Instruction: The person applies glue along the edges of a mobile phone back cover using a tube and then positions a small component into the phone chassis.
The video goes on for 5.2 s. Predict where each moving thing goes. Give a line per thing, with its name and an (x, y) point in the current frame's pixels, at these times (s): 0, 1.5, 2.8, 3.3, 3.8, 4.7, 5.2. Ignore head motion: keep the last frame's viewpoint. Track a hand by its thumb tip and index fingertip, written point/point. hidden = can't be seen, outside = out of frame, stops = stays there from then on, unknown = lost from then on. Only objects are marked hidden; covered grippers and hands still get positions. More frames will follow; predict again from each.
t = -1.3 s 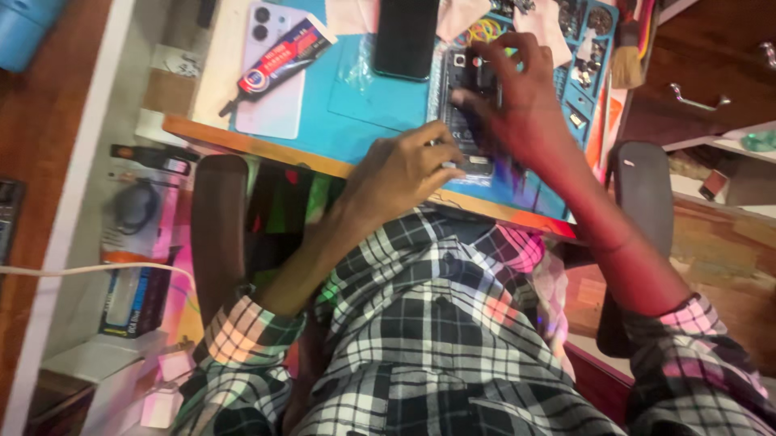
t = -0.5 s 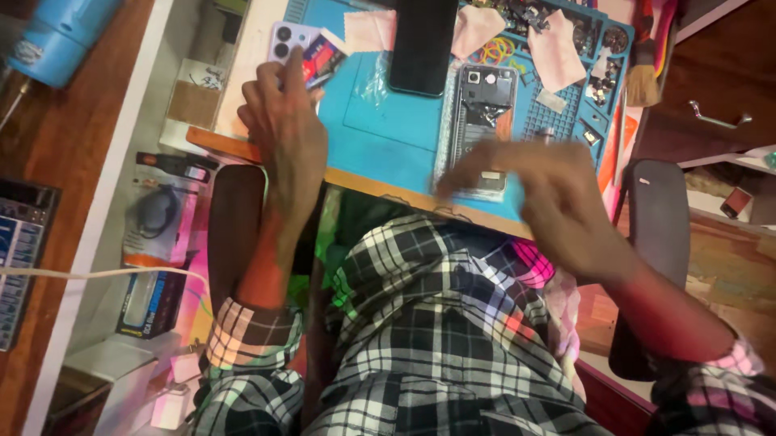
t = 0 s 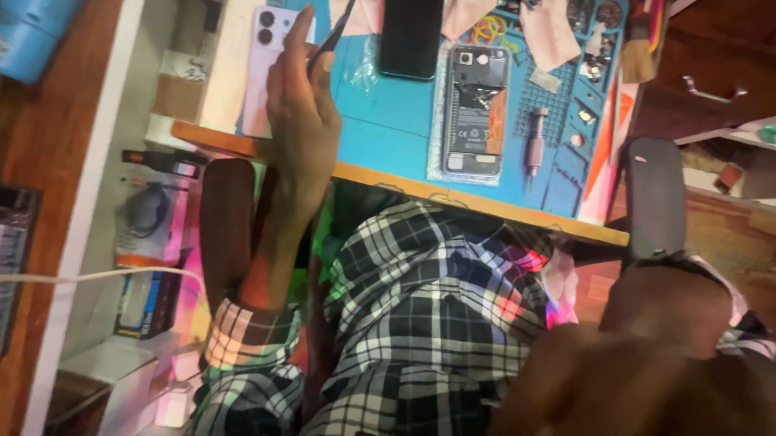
red and black glue tube: (332, 36) (479, 133) (485, 127) (508, 122) (507, 111) (520, 104) (515, 105)
phone back cover, lilac outside and grey inside: (267, 73) (271, 68) (400, 91) (335, 66) (365, 47) (374, 104) (379, 126)
small black glue cap: hidden (386, 139) (400, 114) hidden hidden hidden hidden
left hand: (325, 57)/(306, 14) (307, 86)/(263, 41) (402, 114)/(398, 102) (315, 71)/(316, 60) (345, 95)/(354, 63) (396, 140)/(398, 75) (382, 105)/(398, 85)
right hand: outside/(517, 435) (517, 100)/(438, 126) (531, 105)/(454, 103) (546, 109)/(468, 107) (555, 92)/(484, 95) (571, 94)/(501, 97) (565, 98)/(499, 94)

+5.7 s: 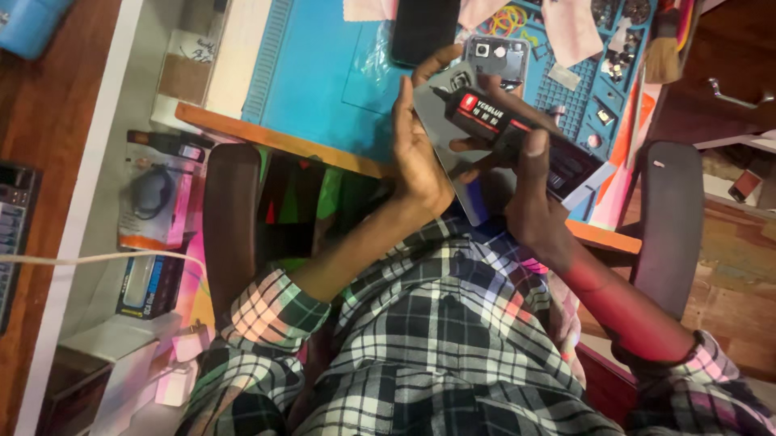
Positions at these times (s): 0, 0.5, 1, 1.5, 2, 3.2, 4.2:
red and black glue tube: (521, 138) (500, 167) (495, 178) (491, 175) (485, 180) (505, 164) (508, 160)
phone back cover, lilac outside and grey inside: (467, 148) (455, 160) (457, 168) (458, 168) (458, 161) stops
left hand: (394, 81)/(450, 60) (379, 81)/(465, 74) (387, 88)/(476, 84) (386, 90)/(476, 85) (380, 95)/(468, 83) (379, 96)/(462, 83) (378, 103)/(455, 80)
right hand: (545, 139)/(499, 90) (510, 170)/(482, 118) (499, 178)/(483, 134) (494, 179)/(482, 130) (488, 183)/(474, 138) (506, 166)/(483, 127) (513, 159)/(488, 120)

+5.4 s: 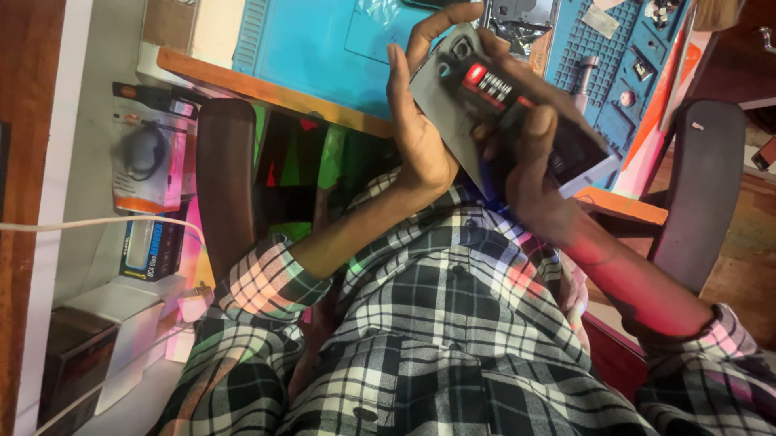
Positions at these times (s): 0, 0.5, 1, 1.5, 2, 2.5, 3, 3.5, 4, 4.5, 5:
red and black glue tube: (531, 119) (538, 114) (537, 111) (538, 110) (553, 97) (548, 102) (604, 87) (584, 59) (667, 28) (666, 35) (529, 147)
phone back cover, lilac outside and grey inside: (466, 119) (466, 116) (465, 117) (466, 117) (468, 114) (466, 115) (474, 120) (481, 102) (526, 98) (495, 130) (471, 90)
left hand: (382, 53)/(470, 28) (380, 52)/(469, 25) (382, 49)/(470, 28) (380, 54)/(483, 21) (378, 50)/(478, 22) (378, 53)/(478, 34) (385, 48)/(484, 42) (364, 89)/(392, 31) (405, 49)/(530, 37) (484, 94)/(558, 40) (458, 53)/(521, 17)
right hand: (544, 115)/(508, 67) (550, 116)/(517, 68) (553, 106)/(515, 60) (553, 115)/(519, 66) (565, 103)/(525, 61) (559, 105)/(523, 60) (640, 93)/(585, 47) (646, 81)/(570, 45) (718, 40)/(641, 54) (712, 62)/(683, 5) (515, 146)/(498, 114)

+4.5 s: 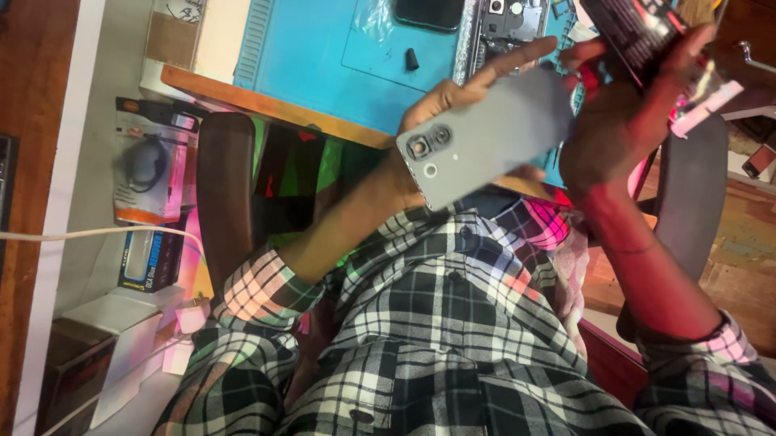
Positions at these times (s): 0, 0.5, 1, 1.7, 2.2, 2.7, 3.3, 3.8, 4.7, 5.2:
red and black glue tube: (649, 42) (519, 151) (508, 170) (503, 174) (503, 173) (505, 170) (504, 173) (506, 170) (512, 164) (525, 149)
phone back cover, lilac outside and grey inside: (487, 136) (463, 97) (472, 104) (472, 106) (472, 107) (471, 105) (472, 107) (473, 107) (466, 104) (463, 101)
left hand: (475, 100)/(545, 48) (449, 62)/(509, 26) (462, 69)/(520, 36) (464, 73)/(521, 41) (461, 74)/(520, 42) (463, 72)/(519, 38) (462, 75)/(518, 42) (463, 74)/(518, 41) (452, 69)/(503, 29) (451, 68)/(501, 31)
right hand: (693, 67)/(664, 14) (506, 150)/(490, 119) (491, 163)/(478, 126) (485, 166)/(470, 131) (489, 168)/(471, 130) (492, 165)/(476, 129) (491, 168)/(472, 134) (493, 164)/(472, 130) (502, 155)/(478, 126) (520, 141)/(494, 112)

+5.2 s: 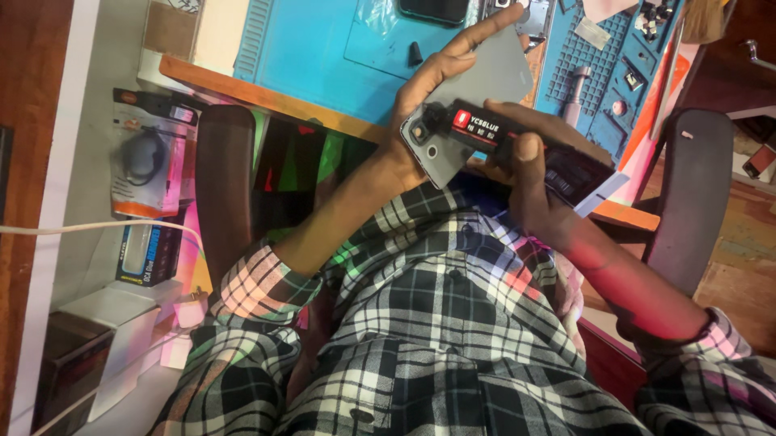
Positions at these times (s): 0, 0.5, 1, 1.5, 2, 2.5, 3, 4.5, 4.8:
red and black glue tube: (531, 147) (531, 147) (530, 138) (528, 135) (528, 135) (534, 131) (531, 138) (567, 109) (542, 143)
phone back cover, lilac outside and grey inside: (469, 97) (470, 97) (470, 94) (469, 94) (469, 94) (472, 93) (470, 93) (450, 90) (454, 88)
left hand: (458, 62)/(509, 25) (459, 60)/(512, 27) (458, 57)/(514, 29) (455, 56)/(511, 33) (453, 53)/(512, 34) (457, 53)/(513, 30) (458, 54)/(514, 28) (442, 28)/(511, 41) (442, 39)/(512, 34)
right hand: (527, 139)/(501, 108) (524, 139)/(497, 108) (521, 127)/(497, 98) (516, 122)/(496, 96) (512, 123)/(494, 96) (520, 117)/(501, 88) (522, 129)/(500, 99) (587, 105)/(521, 72) (533, 135)/(506, 96)

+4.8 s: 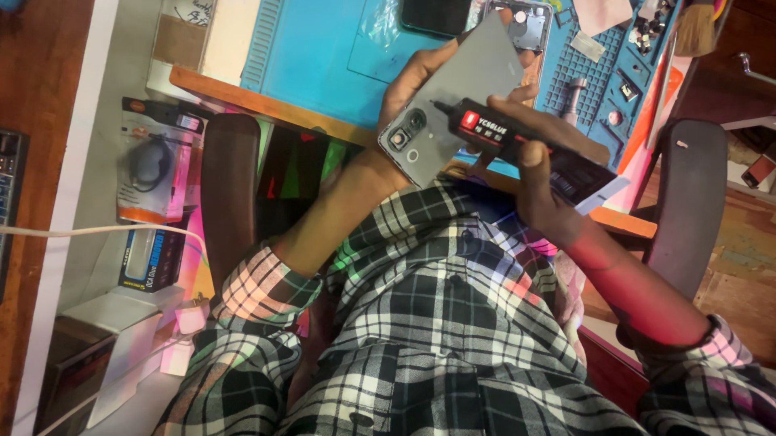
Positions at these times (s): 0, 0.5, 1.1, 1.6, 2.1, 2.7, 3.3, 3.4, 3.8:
red and black glue tube: (536, 150) (524, 159) (506, 174) (502, 179) (505, 173) (510, 164) (514, 158) (519, 152) (520, 152)
left hand: (438, 49)/(507, 44) (447, 50)/(516, 48) stops
right hand: (527, 142)/(502, 104) (513, 146)/(491, 107) (494, 165)/(473, 127) (488, 173)/(467, 130) (494, 166)/(471, 124) (500, 151)/(481, 113) (508, 145)/(487, 111) (514, 140)/(492, 109) (512, 143)/(492, 105)

